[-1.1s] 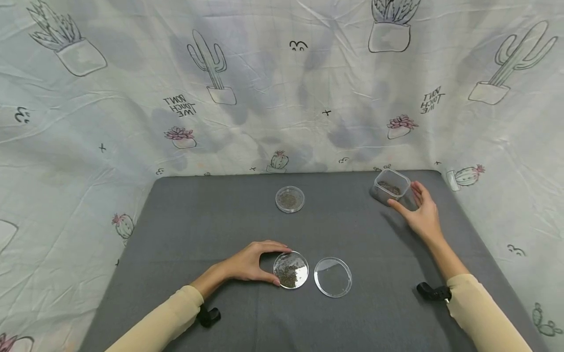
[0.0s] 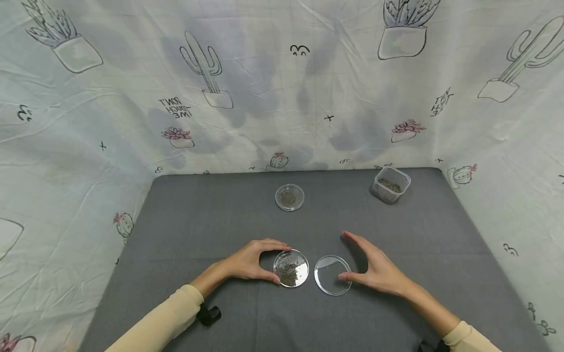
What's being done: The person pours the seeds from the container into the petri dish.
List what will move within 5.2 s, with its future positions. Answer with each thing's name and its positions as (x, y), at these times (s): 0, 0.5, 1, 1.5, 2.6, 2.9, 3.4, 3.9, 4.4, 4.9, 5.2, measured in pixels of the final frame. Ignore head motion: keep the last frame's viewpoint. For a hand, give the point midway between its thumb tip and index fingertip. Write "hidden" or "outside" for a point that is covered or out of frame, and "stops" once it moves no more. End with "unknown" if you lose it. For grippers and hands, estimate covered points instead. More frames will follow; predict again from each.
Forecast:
clear round petri dish lid: (333, 275) (333, 275) (333, 275) (337, 279) (342, 247) (342, 247) (335, 251) (320, 259) (308, 274) (300, 278) (299, 277)
right hand: (340, 255) (329, 270) (331, 286) (332, 280) (338, 248) (336, 248) (327, 247) (312, 262) (300, 284) (293, 290) (292, 289)

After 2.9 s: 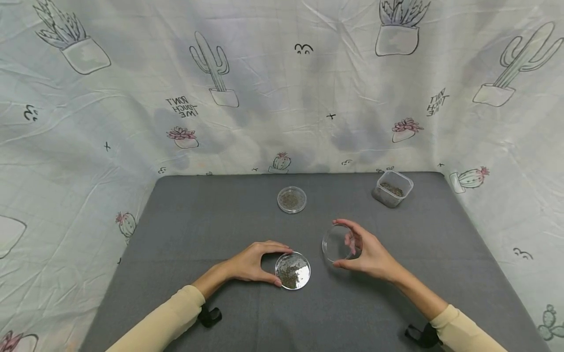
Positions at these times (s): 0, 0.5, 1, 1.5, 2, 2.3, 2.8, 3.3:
clear round petri dish lid: (339, 244) (333, 248) (317, 256) (305, 269) (297, 273) stops
right hand: (332, 244) (323, 243) (308, 256) (295, 276) (289, 282) (287, 282) (285, 281) (280, 280)

